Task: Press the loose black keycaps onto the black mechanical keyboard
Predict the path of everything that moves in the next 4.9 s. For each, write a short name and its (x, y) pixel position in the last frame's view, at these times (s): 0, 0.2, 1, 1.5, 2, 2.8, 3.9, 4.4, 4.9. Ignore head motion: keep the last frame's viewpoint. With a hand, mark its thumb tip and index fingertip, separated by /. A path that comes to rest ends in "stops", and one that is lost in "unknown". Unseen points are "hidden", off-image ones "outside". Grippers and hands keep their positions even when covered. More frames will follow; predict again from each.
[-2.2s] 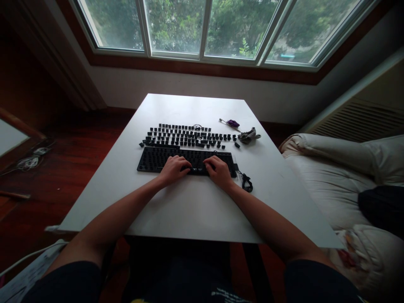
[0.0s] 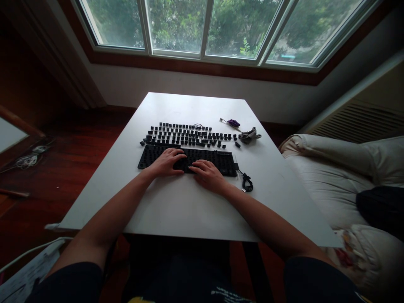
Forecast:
small black keycap: (182, 143) (182, 143) (182, 143) (177, 142) (175, 142) (184, 167) (183, 171) hidden hidden
left hand: (183, 172)/(188, 157) (182, 171)/(187, 157) (154, 145)/(154, 145) (154, 145)/(155, 146) (154, 145)/(157, 147) (154, 146)/(157, 146) (155, 145)/(157, 146) (157, 144)/(160, 143) (161, 144)/(163, 143)
right hand: (195, 176)/(189, 169) (201, 169)/(196, 165) (195, 160)/(192, 160) (179, 147)/(177, 143) (178, 146)/(177, 145) (185, 169)/(184, 169) (188, 172)/(184, 171) (187, 174)/(183, 170) (190, 174)/(186, 171)

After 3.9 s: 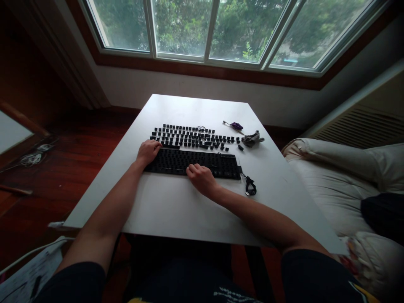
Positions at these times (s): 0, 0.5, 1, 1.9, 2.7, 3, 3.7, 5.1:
long black spacebar keycap: (170, 146) (171, 147) (172, 147) (180, 165) (175, 167) (174, 168) (174, 170) (169, 168)
left hand: (160, 147)/(162, 148) (163, 146)/(165, 144) (166, 146)/(167, 144) (171, 166)/(170, 166) (168, 167)/(169, 167) (167, 168)/(168, 167) (166, 169)/(165, 167) (154, 146)/(157, 144)
right hand: (193, 174)/(189, 173) (192, 176)/(188, 173) (195, 176)/(191, 173) (191, 171)/(188, 166) (185, 169)/(182, 168) (185, 170)/(182, 168) (184, 172)/(181, 172) (183, 174)/(175, 169)

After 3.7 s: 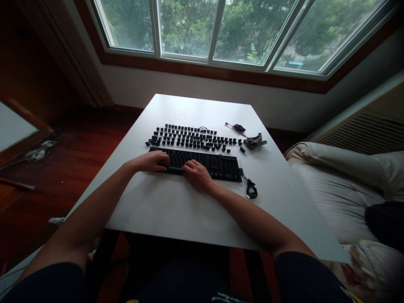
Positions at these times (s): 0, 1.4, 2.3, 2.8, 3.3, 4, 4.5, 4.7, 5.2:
small black keycap: (158, 144) hidden hidden hidden hidden (159, 140) (159, 143) (160, 153) (159, 166)
left hand: (167, 169)/(166, 167) (155, 146)/(158, 144) (159, 144)/(160, 142) (158, 144)/(160, 142) (159, 144)/(158, 143) (158, 144)/(159, 142) (159, 144)/(160, 142) (160, 153)/(161, 152) (159, 168)/(160, 166)

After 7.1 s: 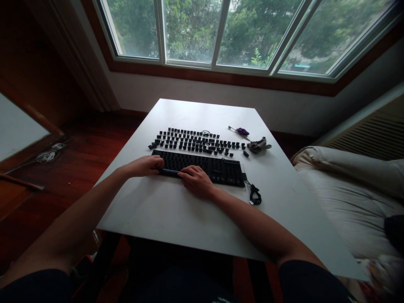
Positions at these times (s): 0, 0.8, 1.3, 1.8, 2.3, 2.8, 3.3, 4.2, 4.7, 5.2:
small black keycap: (150, 146) (150, 146) (150, 146) (150, 146) (150, 146) (150, 145) (150, 144) (147, 146) (148, 150) (150, 159)
left hand: (159, 172)/(161, 170) (161, 169)/(162, 152) (161, 170)/(163, 152) (161, 170)/(162, 153) (161, 169)/(162, 153) (158, 160)/(160, 152) (152, 147)/(151, 143) (150, 149)/(151, 146) (148, 153)/(149, 149) (149, 163)/(150, 159)

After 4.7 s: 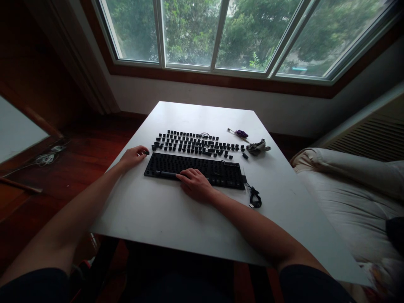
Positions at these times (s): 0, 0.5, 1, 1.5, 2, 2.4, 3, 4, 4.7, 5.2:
small black keycap: (147, 152) (149, 162) (151, 169) (144, 171) (146, 172) (148, 171) (149, 171) (151, 171) (147, 170) (145, 162)
left hand: (147, 156)/(148, 152) (148, 166)/(150, 162) (151, 171)/(152, 168) (143, 172)/(144, 171) (145, 173)/(148, 171) (147, 174)/(150, 172) (149, 175)/(151, 172) (151, 173)/(153, 171) (146, 171)/(147, 169) (145, 165)/(146, 163)

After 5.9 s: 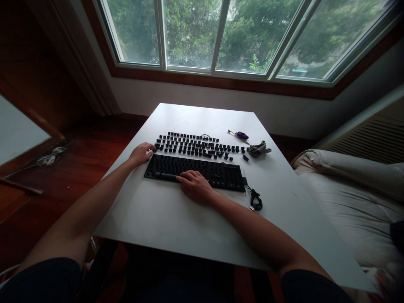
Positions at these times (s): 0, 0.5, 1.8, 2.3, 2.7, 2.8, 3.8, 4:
small black keycap: (154, 150) (154, 150) (155, 152) (153, 167) (153, 173) stops
left hand: (153, 153)/(156, 150) (156, 151)/(155, 149) (156, 154)/(158, 152) (153, 170)/(152, 168) (153, 175)/(152, 173) stops

